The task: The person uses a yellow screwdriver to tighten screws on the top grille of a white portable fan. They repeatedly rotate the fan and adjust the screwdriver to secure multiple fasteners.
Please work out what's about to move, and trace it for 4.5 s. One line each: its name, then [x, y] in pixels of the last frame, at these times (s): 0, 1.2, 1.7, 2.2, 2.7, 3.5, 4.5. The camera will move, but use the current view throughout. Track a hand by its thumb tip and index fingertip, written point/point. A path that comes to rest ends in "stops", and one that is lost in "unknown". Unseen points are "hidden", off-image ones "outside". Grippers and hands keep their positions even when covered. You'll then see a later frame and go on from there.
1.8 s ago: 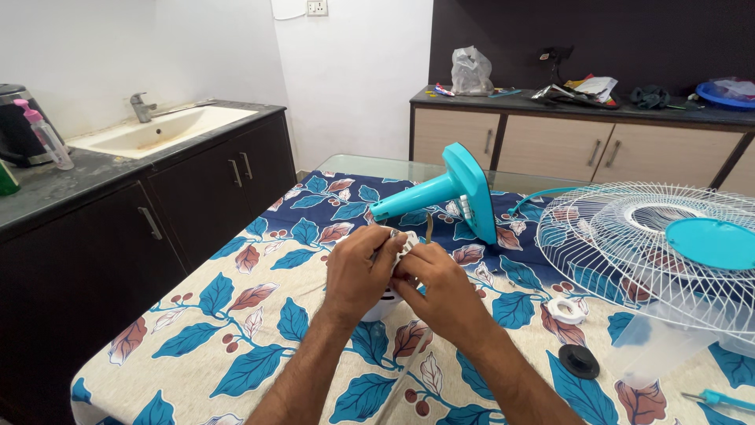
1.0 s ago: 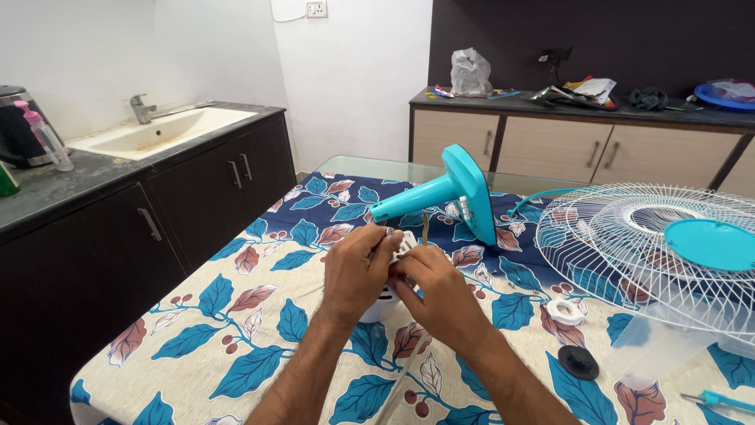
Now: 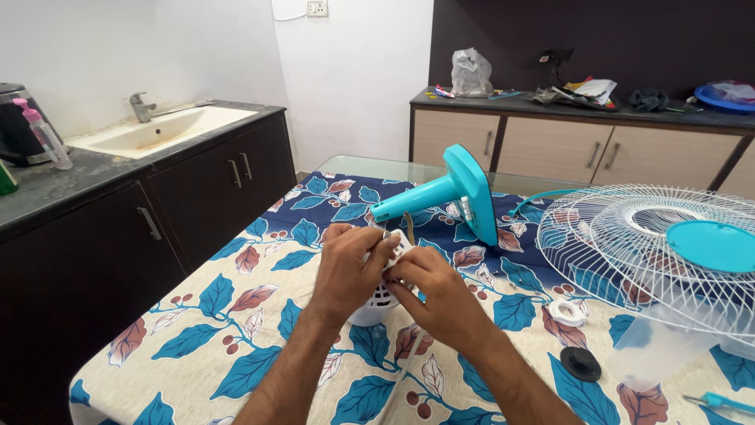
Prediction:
left hand: [396, 240]/[390, 248] [385, 241]/[378, 246] [377, 248]/[372, 254] [381, 252]/[376, 252] [386, 252]/[381, 251] [393, 249]/[393, 248] [391, 249]/[393, 247]
right hand: [389, 287]/[389, 278] [397, 273]/[397, 269] [407, 265]/[409, 263] [401, 275]/[404, 271] [402, 275]/[407, 270] [400, 273]/[405, 265] [393, 280]/[393, 275]

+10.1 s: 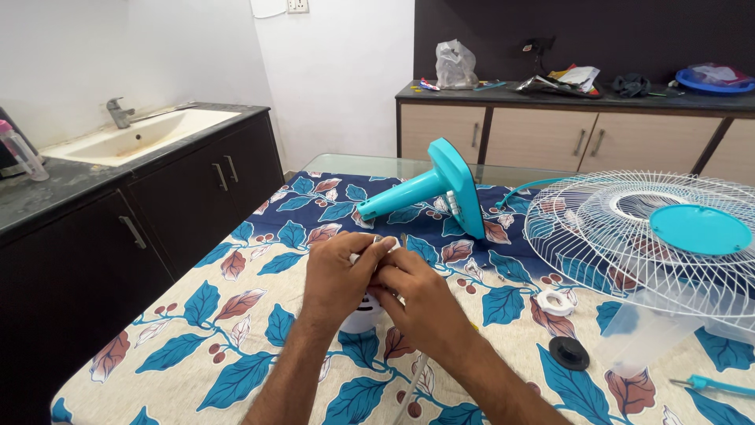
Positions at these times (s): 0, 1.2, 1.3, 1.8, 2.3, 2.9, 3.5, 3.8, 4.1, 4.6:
white fan motor housing: [365, 296] [363, 296] [362, 297] [364, 298] [364, 299] [378, 283] stops
yellow screwdriver: [474, 326] [474, 326] [474, 326] [474, 326] [462, 317] [452, 311] [437, 248] [420, 260] stops
right hand: [374, 292]/[371, 278] [374, 290]/[368, 276] [373, 291]/[369, 277] [368, 290]/[368, 272] [370, 287]/[370, 270] [468, 329]/[475, 308] [453, 255]/[446, 235] [434, 268]/[427, 249] [434, 269]/[425, 248] [427, 268]/[423, 251]

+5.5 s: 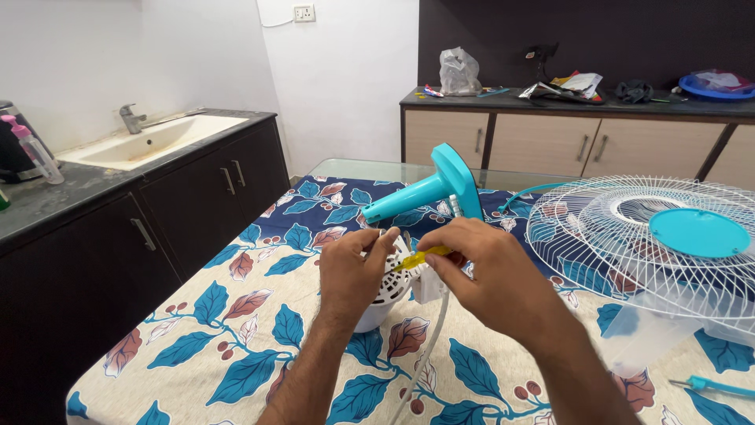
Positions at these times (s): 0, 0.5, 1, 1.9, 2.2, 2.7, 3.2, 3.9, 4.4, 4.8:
left hand: [397, 233]/[392, 245] [396, 233]/[392, 243] [399, 234]/[394, 246] [406, 238]/[400, 248] [411, 240]/[403, 243] [407, 238]/[400, 246] [413, 243]/[409, 246] [409, 239]/[406, 243] [401, 233]/[395, 241] [395, 231]/[392, 236]
right hand: [429, 263]/[422, 251] [432, 264]/[425, 252] [413, 263]/[419, 254] [422, 257]/[427, 256] [418, 248]/[436, 252] [413, 264]/[424, 251] [408, 254]/[428, 258] [413, 259]/[428, 256] [416, 246]/[439, 254] [402, 240]/[416, 242]

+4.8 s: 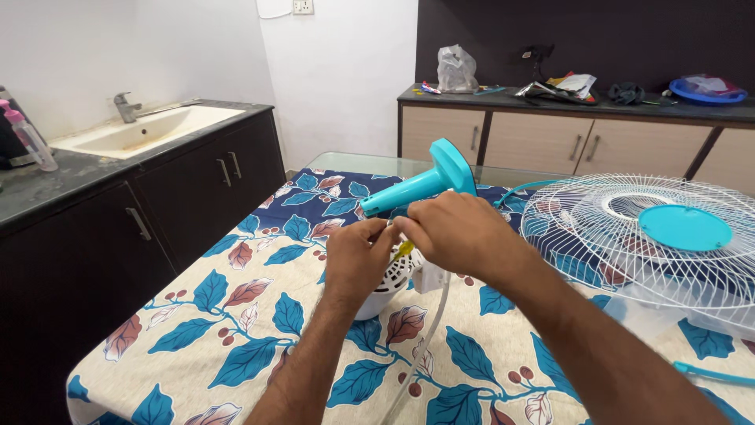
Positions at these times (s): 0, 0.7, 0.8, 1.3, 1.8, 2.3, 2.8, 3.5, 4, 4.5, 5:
yellow screwdriver: [406, 248] [405, 249] [403, 246] [400, 251] [398, 247] [394, 242] [386, 240] [403, 234] [400, 236] [393, 235] [384, 238]
left hand: [397, 225]/[393, 230] [396, 223]/[392, 231] [395, 222]/[390, 231] [394, 229]/[390, 227] [392, 225]/[388, 226] [387, 223]/[385, 225] [380, 232]/[381, 235] [394, 222]/[382, 232] [393, 226]/[380, 234] [381, 222]/[371, 233] [376, 223]/[371, 228]
right hand: [403, 233]/[417, 235] [401, 244]/[413, 241] [400, 245]/[405, 239] [397, 242]/[416, 244] [394, 234]/[408, 236] [389, 232]/[415, 236] [385, 233]/[392, 227] [402, 228]/[418, 224] [395, 228]/[420, 229] [388, 227]/[413, 226] [380, 228]/[395, 223]

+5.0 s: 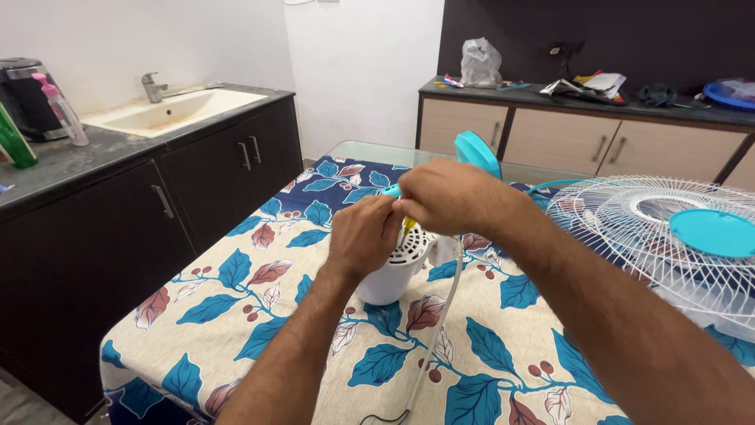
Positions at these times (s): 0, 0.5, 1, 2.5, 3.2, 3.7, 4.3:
yellow screwdriver: [408, 223] [417, 220] [414, 223] [472, 222] [482, 262] [486, 268] [490, 274]
right hand: [405, 212]/[420, 209] [411, 215]/[433, 214] [408, 222]/[420, 212] [483, 217]/[485, 218] [497, 276]/[492, 272] [459, 261]/[460, 250] [530, 269]/[529, 260]

